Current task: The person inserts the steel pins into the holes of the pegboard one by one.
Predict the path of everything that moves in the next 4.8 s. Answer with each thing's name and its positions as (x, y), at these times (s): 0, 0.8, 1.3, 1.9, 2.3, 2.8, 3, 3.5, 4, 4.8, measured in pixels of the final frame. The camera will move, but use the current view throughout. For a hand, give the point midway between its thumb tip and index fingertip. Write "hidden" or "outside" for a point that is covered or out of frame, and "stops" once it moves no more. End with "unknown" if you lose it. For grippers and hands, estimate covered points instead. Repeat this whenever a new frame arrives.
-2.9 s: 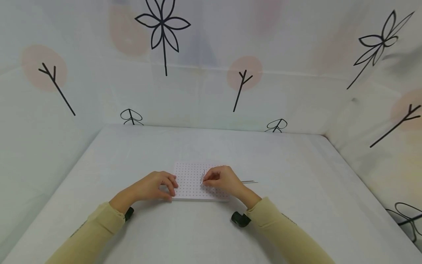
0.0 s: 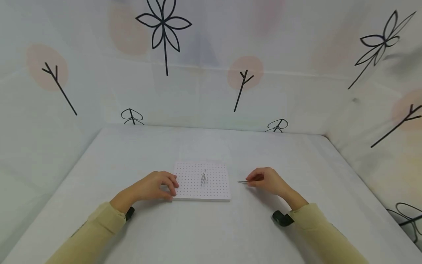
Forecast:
thin steel pin: (244, 181) (244, 181) (244, 182) (246, 175) (241, 172) (237, 172) (234, 173) (227, 173) (221, 176) (212, 180)
right hand: (254, 184) (251, 182) (251, 183) (249, 176) (247, 173) (242, 172) (239, 173) (232, 173) (227, 175) (219, 180)

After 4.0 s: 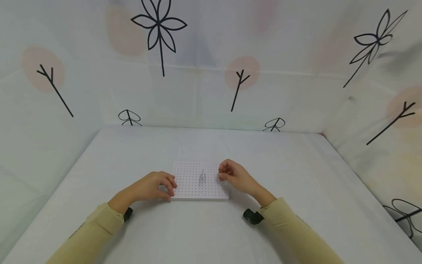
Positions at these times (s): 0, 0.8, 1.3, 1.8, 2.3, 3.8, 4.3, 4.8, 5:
thin steel pin: (218, 175) (210, 179) (205, 179) stops
right hand: (225, 175) (217, 180) (212, 180) (211, 180) (210, 182) (233, 183) (242, 181) (246, 182) (249, 182)

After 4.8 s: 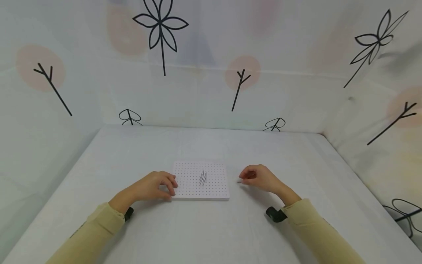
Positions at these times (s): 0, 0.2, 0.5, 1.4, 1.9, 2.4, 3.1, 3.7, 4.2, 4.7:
thin steel pin: (241, 182) (241, 182) (241, 182) (244, 182) (241, 176) (235, 176) (223, 177) (214, 178) (207, 180) (208, 180)
right hand: (247, 182) (250, 182) (250, 183) (250, 183) (249, 177) (240, 177) (229, 178) (220, 181) (214, 181) (215, 181)

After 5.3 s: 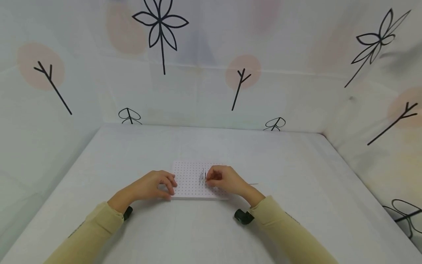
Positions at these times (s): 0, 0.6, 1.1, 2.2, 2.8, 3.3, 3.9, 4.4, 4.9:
thin steel pin: (253, 184) (253, 184) (253, 184) (253, 184) (246, 185) (245, 184) (240, 177) (236, 176) (233, 174)
right hand: (213, 183) (224, 184) (236, 183) (252, 185) (252, 187) (251, 186) (247, 180) (242, 177) (238, 174)

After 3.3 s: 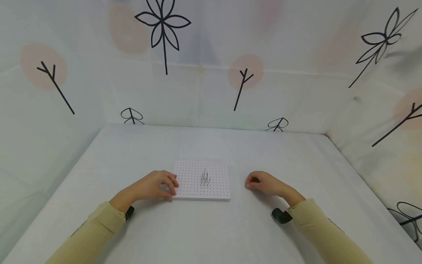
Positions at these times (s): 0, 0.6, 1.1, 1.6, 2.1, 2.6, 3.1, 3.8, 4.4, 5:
thin steel pin: (247, 185) (242, 178) (238, 177) (234, 175) (227, 175) (219, 175) (213, 175) (211, 175) stops
right hand: (253, 187) (249, 181) (244, 178) (240, 174) (233, 174) (226, 173) (221, 173) (218, 175) (218, 178) (223, 178)

